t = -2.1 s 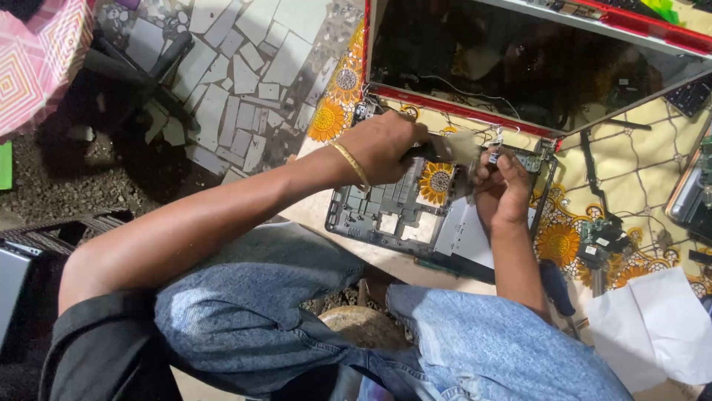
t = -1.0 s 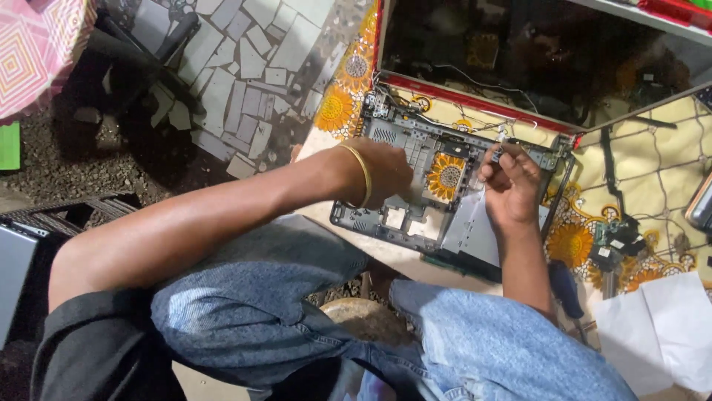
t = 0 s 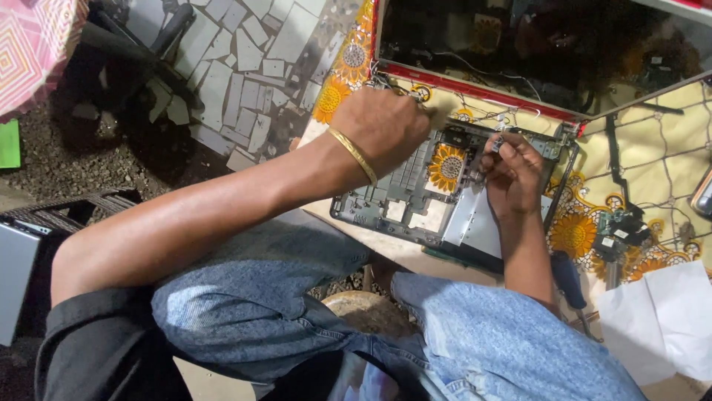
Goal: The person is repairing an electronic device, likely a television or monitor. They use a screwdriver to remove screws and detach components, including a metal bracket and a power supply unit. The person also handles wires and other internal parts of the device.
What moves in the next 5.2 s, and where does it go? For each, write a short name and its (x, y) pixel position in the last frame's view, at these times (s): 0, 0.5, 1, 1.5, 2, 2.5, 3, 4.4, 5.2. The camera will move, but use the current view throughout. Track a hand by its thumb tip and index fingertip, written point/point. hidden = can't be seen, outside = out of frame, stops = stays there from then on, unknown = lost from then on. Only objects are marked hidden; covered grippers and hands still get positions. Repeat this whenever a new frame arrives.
black-handled paintbrush: (429, 115) hidden hidden hidden hidden (410, 202) (401, 194) (392, 95) (400, 107)
left hand: (399, 137)/(387, 142) (388, 170)/(392, 164) (404, 179)/(400, 169) (402, 181)/(399, 168) (407, 187)/(399, 175) (401, 205)/(397, 193) (380, 204)/(374, 198) (396, 72)/(384, 103) (399, 118)/(385, 114)

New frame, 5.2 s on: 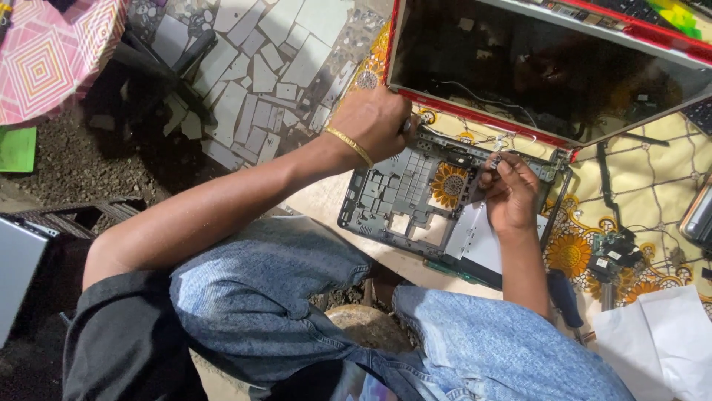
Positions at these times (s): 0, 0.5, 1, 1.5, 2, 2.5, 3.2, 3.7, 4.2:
black-handled paintbrush: (407, 126) (411, 130) (415, 134) (424, 137) (444, 124) (401, 143) (391, 142) (402, 152) (402, 179)
left hand: (406, 136)/(393, 132) (375, 130)/(378, 135) (408, 153)/(408, 154) (420, 156)/(422, 159) (430, 146)/(435, 152) (423, 153)/(427, 156) (397, 158)/(387, 158) (407, 174)/(397, 162) (411, 214)/(392, 193)

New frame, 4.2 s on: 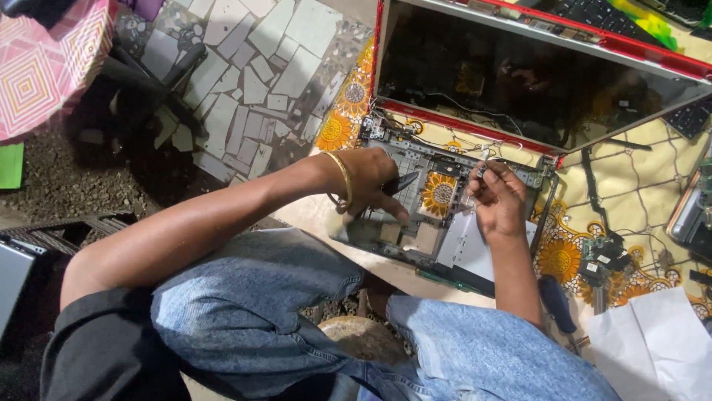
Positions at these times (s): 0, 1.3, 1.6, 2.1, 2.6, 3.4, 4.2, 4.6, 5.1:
black-handled paintbrush: (392, 189) (425, 185) (390, 211) (423, 213) (411, 205) (402, 212) stops
small power jack with wires: (481, 172) (482, 169) (483, 170) (482, 168) (473, 170) (452, 161) (424, 159) (404, 142) (384, 131)
left hand: (401, 224)/(382, 203) (426, 195)/(430, 194) (382, 234)/(396, 235) (380, 243)/(390, 243) (380, 215)/(396, 220) (437, 188)/(451, 159) (404, 168)/(408, 158) (386, 145)/(390, 138) (363, 130)/(366, 122)
right hand: (488, 173)/(484, 165) (490, 171)/(485, 163) (488, 170)/(484, 163) (491, 170)/(485, 159) (480, 174)/(480, 160) (448, 177)/(459, 166) (416, 168)/(422, 149) (398, 151)/(402, 142) (379, 133)/(383, 139)

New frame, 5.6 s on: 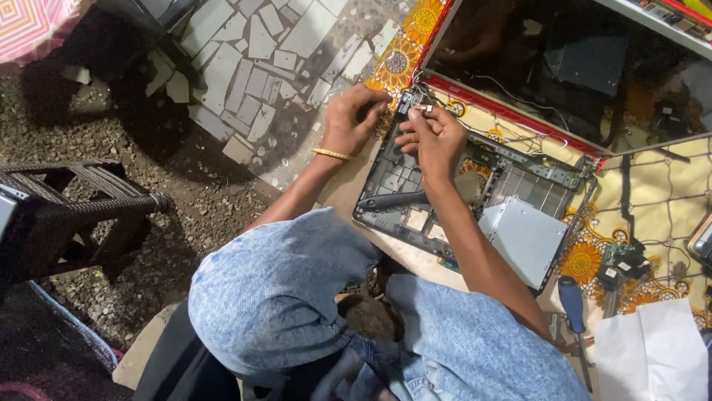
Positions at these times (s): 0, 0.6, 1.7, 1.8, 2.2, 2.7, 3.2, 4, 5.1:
blue-handled screwdriver: (574, 313) (574, 313) (574, 313) (574, 313) (574, 313) (574, 313) (581, 313) (694, 300) (308, 81)
left hand: (385, 107)/(392, 100) (387, 105)/(397, 96) (399, 127)/(406, 112) (398, 126)/(408, 116) (396, 133)/(398, 126) (389, 132)/(395, 127) (371, 118)/(378, 114) (367, 85)/(382, 91) (336, 80)/(318, 55)
right hand: (413, 111)/(415, 111) (412, 109)/(415, 108) (528, 116)/(523, 111) (578, 131)/(570, 126) outside/(709, 217) (653, 247)/(651, 245) (561, 309)/(581, 305) (673, 300)/(690, 272) (400, 175)/(401, 171)

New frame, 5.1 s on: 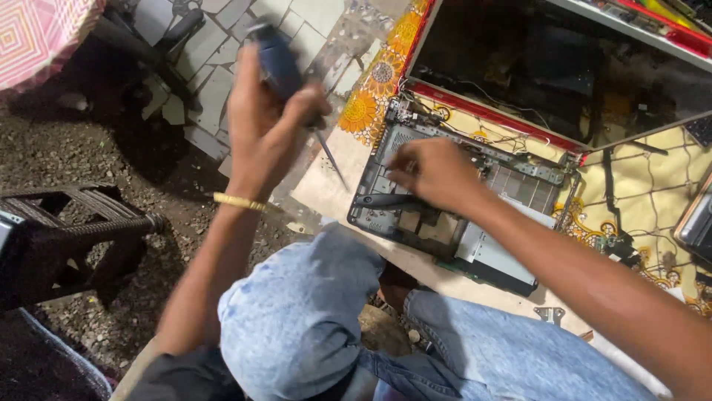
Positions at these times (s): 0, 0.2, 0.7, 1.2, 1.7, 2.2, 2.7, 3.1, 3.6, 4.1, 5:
blue-handled screwdriver: (289, 85) (233, 126) (220, 124) (229, 91) (426, 84) (420, 83) (414, 87) (406, 81) (392, 71) (398, 86) (394, 65)
left hand: (316, 83)/(297, 60) (228, 105)/(221, 101) (206, 101)/(203, 102) (225, 72)/(205, 70) (432, 114)/(413, 70) (431, 115)/(412, 75) (428, 115)/(411, 76) (422, 106)/(403, 70) (406, 91)/(393, 65) (408, 114)/(400, 78) (413, 90)/(402, 60)
right hand: (387, 176)/(388, 172) (346, 171)/(345, 164) (337, 172)/(335, 168) (377, 117)/(377, 116) (444, 136)/(437, 140) (442, 135)/(434, 143) (443, 140)/(439, 143) (441, 140)/(437, 145) (449, 143)/(446, 145) (437, 137)/(432, 144) (446, 137)/(427, 137)

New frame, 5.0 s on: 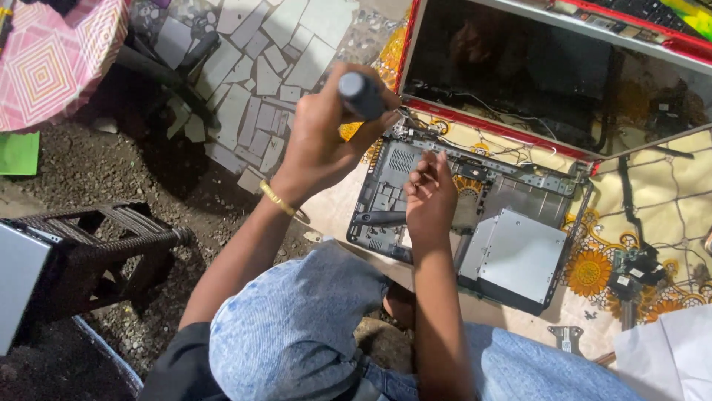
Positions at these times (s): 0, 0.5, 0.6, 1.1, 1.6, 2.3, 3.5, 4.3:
blue-handled screwdriver: (367, 101) (387, 88) (387, 88) (390, 79) (381, 70) (406, 69) (406, 81) (410, 55)
left hand: (396, 118)/(381, 91) (407, 102)/(393, 85) (407, 103)/(394, 86) (403, 93)/(399, 65) (388, 98)/(390, 84) (425, 80)/(407, 59) (421, 94)/(417, 52) (421, 69)/(429, 18)
right hand: (444, 156)/(426, 156) (425, 157)/(413, 158) (427, 157)/(413, 157) (426, 159)/(414, 156) (362, 81)/(358, 43) (410, 39)/(393, 29) (389, 42)/(411, 49) (422, 20)/(421, 18)

